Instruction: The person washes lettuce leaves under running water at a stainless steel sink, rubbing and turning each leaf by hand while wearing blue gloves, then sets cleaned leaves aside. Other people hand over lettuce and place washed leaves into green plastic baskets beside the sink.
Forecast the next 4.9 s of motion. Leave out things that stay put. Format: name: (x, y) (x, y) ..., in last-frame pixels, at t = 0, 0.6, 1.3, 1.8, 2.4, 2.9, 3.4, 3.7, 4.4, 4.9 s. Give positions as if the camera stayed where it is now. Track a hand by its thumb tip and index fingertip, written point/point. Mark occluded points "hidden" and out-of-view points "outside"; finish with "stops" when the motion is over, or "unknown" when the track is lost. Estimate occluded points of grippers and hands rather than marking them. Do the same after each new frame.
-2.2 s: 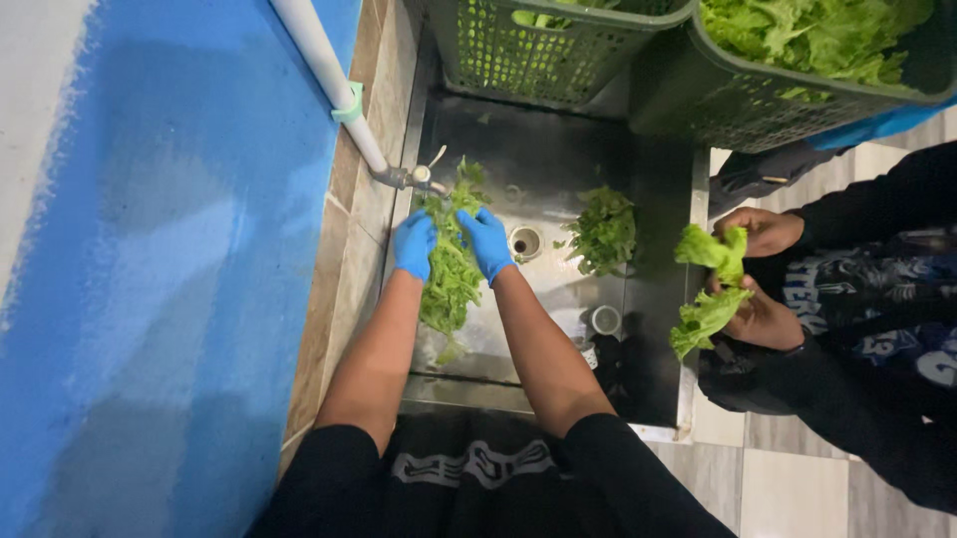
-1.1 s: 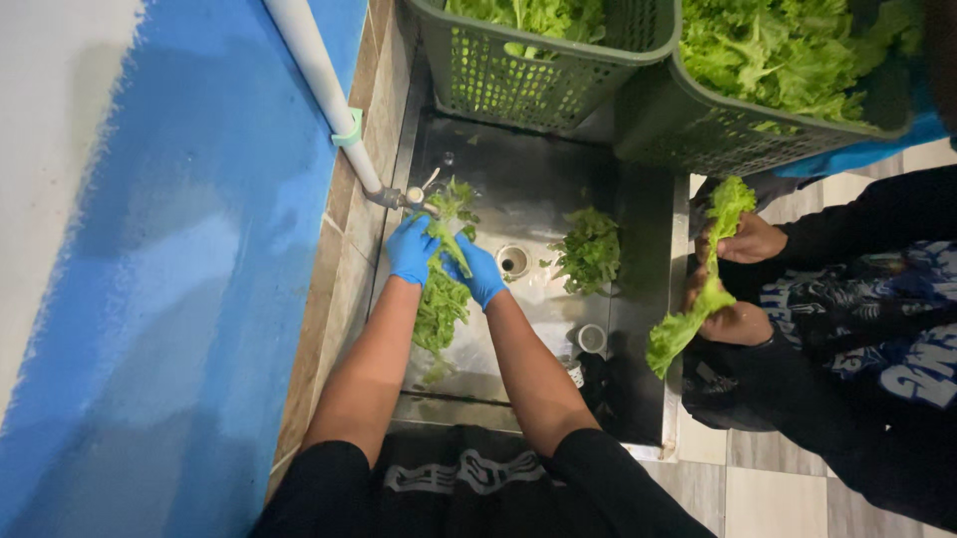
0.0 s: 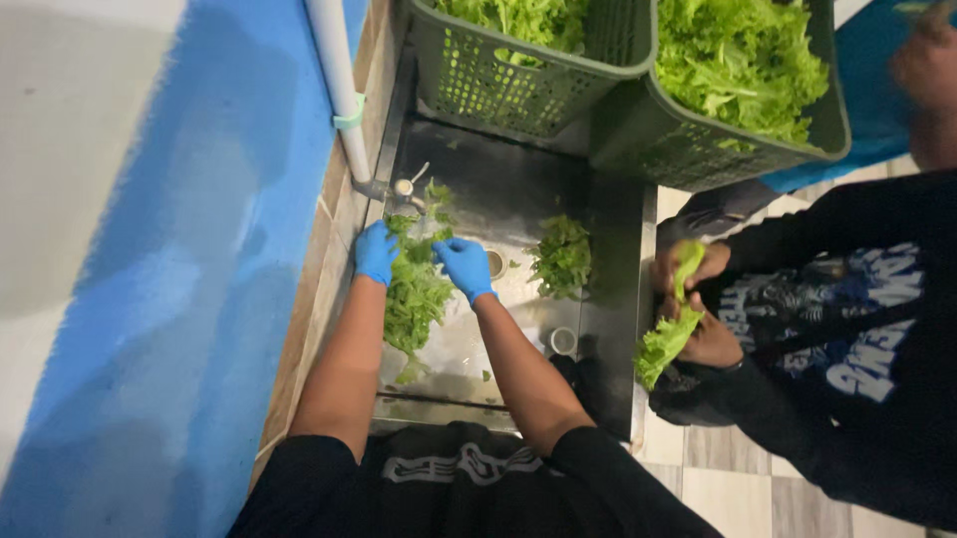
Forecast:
green lettuce leaf: (420, 248) (438, 223) (430, 231) (485, 199) hidden hidden hidden hidden hidden hidden
green lettuce leaf: hidden hidden hidden hidden hidden hidden (418, 222) (424, 202) (440, 237) (429, 227)
left hand: (388, 197)/(400, 199) (420, 182)/(420, 184) (408, 180)/(412, 182) (411, 253)/(427, 260) (401, 390)/(397, 393) (394, 402)/(388, 405) (418, 217)/(425, 215) (413, 199)/(421, 194) (428, 213)/(429, 202) (414, 192)/(411, 171)
right hand: (424, 230)/(423, 239) (431, 231)/(428, 236) (434, 242)/(437, 239) (485, 188)/(494, 194) (422, 240)/(419, 250) (383, 302)/(386, 298) (413, 252)/(407, 217) (440, 250)/(448, 226) (443, 252)/(439, 262) (442, 242)/(445, 233)

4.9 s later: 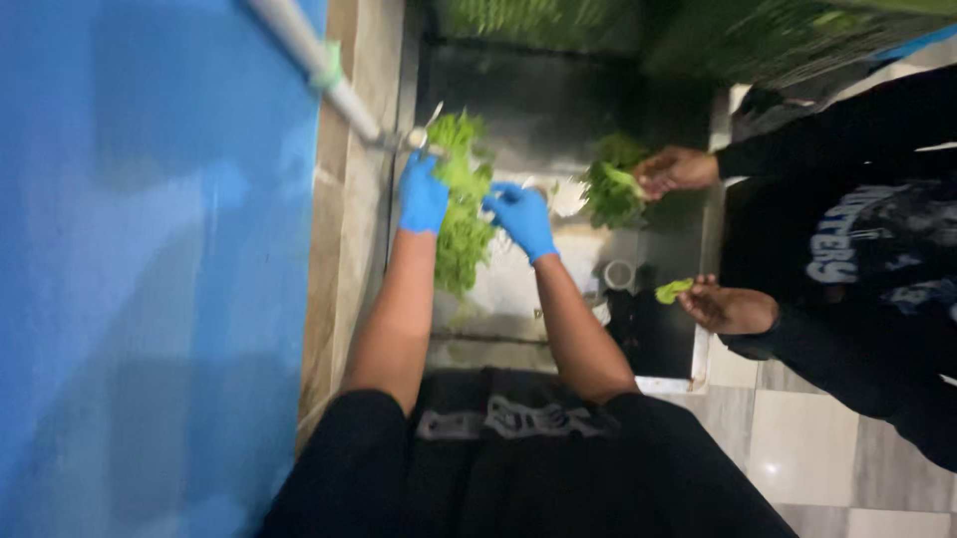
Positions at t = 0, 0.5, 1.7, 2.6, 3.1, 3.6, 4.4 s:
green lettuce leaf: hidden hidden hidden (469, 179) (447, 188) (445, 166) (467, 148)
left hand: (438, 130)/(432, 106) (426, 109)/(431, 114) (473, 267)/(489, 271) (476, 180)/(485, 169) (432, 143)/(427, 139) (413, 136)/(444, 142) (423, 159)/(464, 156)
right hand: (472, 183)/(475, 171) (446, 166)/(445, 172) (531, 100)/(527, 84) (483, 183)/(467, 183) (447, 178)/(446, 178) (435, 156)/(447, 141) (475, 178)/(467, 171)

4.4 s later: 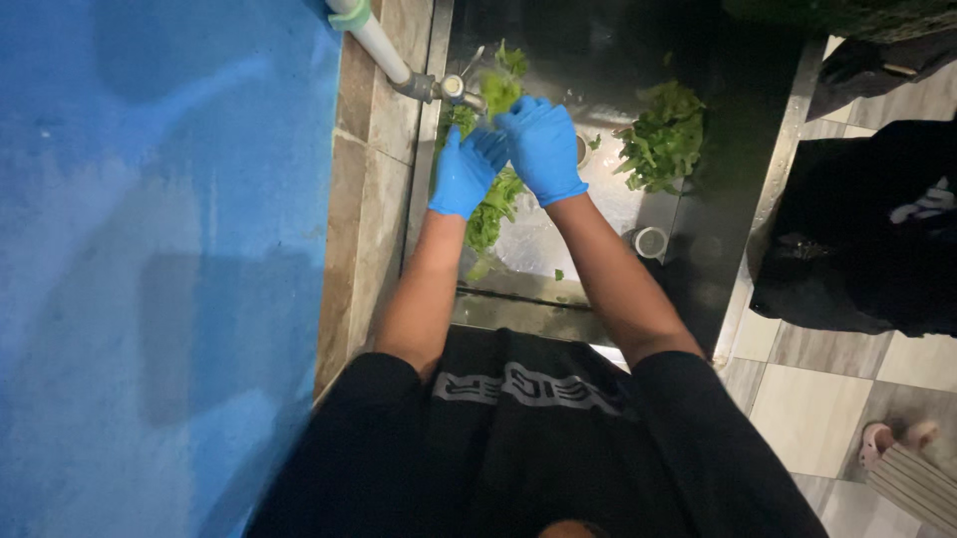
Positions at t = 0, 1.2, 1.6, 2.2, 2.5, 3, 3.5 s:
left hand: (452, 101)/(495, 99) (460, 146)/(490, 145) (481, 202)/(497, 206) (476, 212)/(484, 218) (496, 139)/(493, 128) (468, 91)/(468, 96) (474, 78)/(472, 84)

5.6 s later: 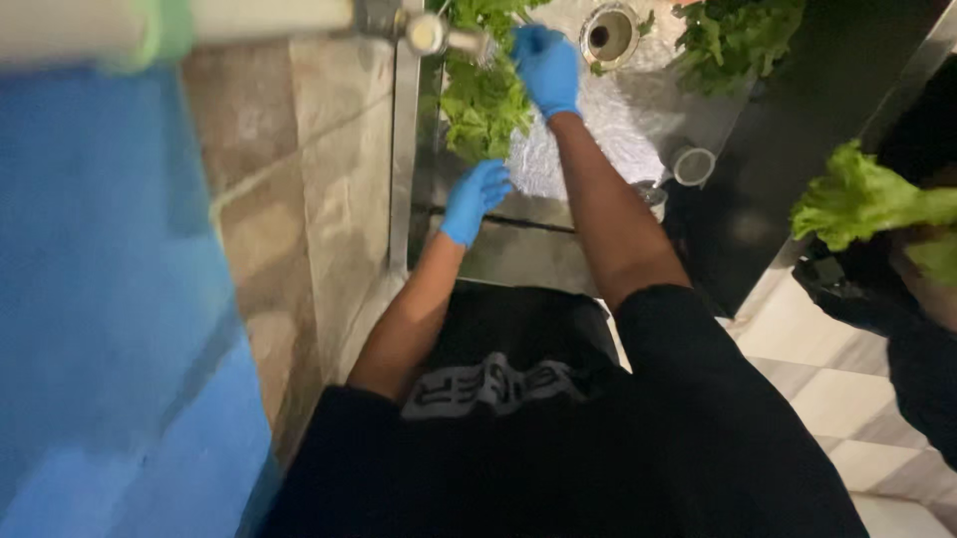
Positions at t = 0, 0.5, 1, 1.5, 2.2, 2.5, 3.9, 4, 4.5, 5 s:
green lettuce leaf: hidden hidden (501, 46) (469, 39) (510, 16) (495, 44) hidden hidden hidden hidden
left hand: (495, 148)/(514, 146) (503, 159)/(518, 160) (474, 33)/(499, 18) outside outside (438, 16)/outside (446, 218)/(448, 207) (462, 240)/(461, 232) (450, 243)/(447, 247) (450, 44)/(467, 44)
right hand: (502, 17)/(501, 14) (487, 0)/outside (497, 4)/(480, 3) (455, 22)/outside (557, 19)/outside (525, 7)/outside outside (489, 11)/(488, 5) (444, 67)/(462, 65) outside/(430, 21)

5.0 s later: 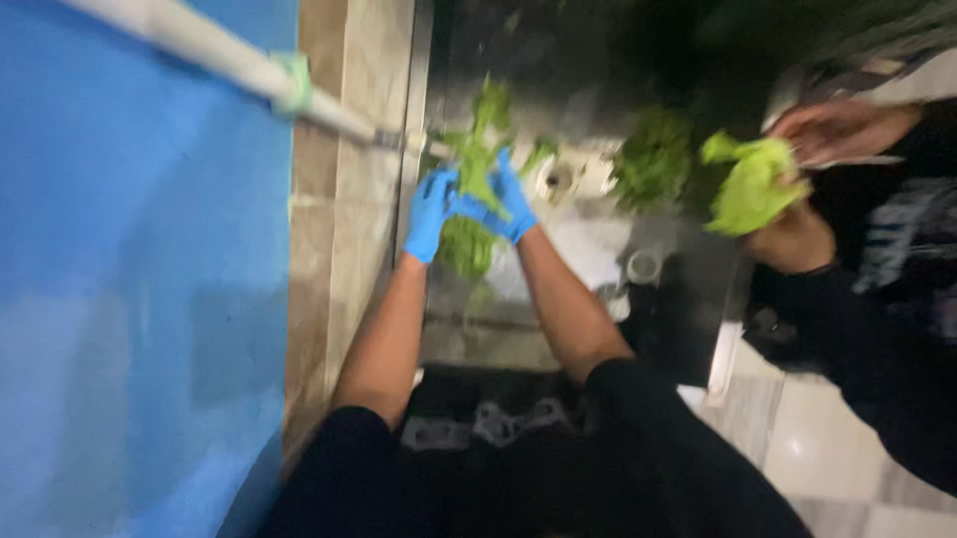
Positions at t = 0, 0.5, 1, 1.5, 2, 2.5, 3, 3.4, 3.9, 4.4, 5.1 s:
green lettuce leaf: (477, 172) (462, 191) (457, 199) (478, 189) (470, 167) (464, 153) (497, 151) (487, 150) (509, 114) hidden hidden
left hand: (451, 159)/(462, 160) (461, 139)/(458, 137) (437, 162)/(450, 188) (468, 154)/(462, 148) (460, 146)/(452, 132) (466, 131)/(444, 115) (483, 129)/(486, 120) (461, 134)/(472, 116) (450, 202)/(463, 193) (460, 304)/(462, 308) (450, 284)/(453, 280)
right hand: (498, 124)/(438, 141) (444, 198)/(450, 191) (456, 164)/(452, 164) (472, 184)/(464, 184) (456, 155)/(451, 169) (444, 162)/(457, 158) (491, 160)/(497, 150) (485, 153)/(494, 145) (536, 80)/(540, 73) (498, 130)/(500, 133) (492, 232)/(491, 237)

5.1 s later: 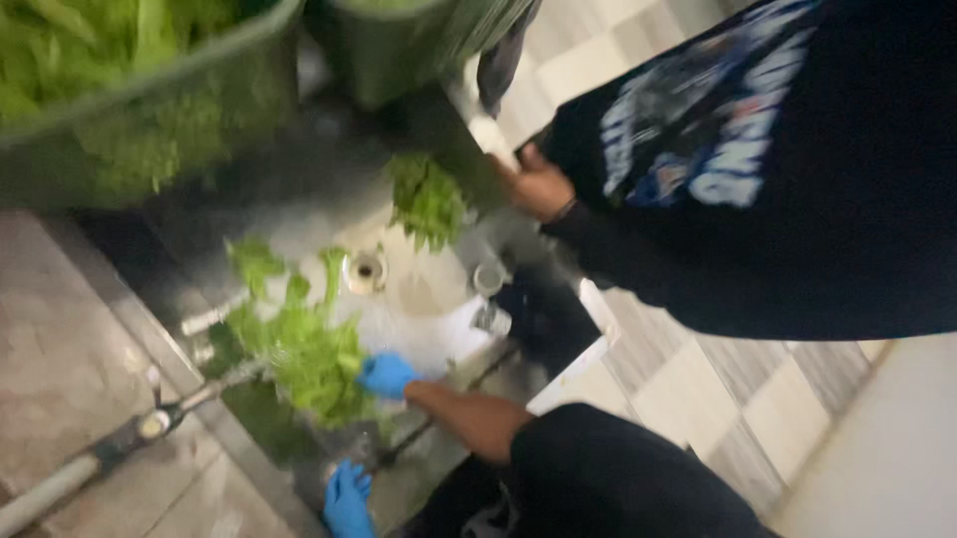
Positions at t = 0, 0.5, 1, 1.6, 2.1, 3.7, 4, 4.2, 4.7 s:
green lettuce leaf: (345, 368) (263, 359) (221, 370) (226, 391) (244, 377) hidden hidden hidden hidden
green lettuce leaf: (330, 269) (330, 269) (330, 269) (330, 269) (330, 269) (330, 269) (330, 269) (330, 269) (289, 298)
left hand: (342, 449)/(343, 439) (242, 350)/(258, 337) (193, 363)/(185, 356) (184, 370)/(183, 367) (188, 361)/(182, 353) (321, 458)/(310, 445) (371, 484)/(359, 476) (380, 484)/(378, 483) (353, 468)/(343, 457)
right hand: (336, 378)/(341, 379) (258, 366)/(263, 361) (206, 362)/(214, 358) (203, 361)/(202, 364) (209, 368)/(180, 329) unknown

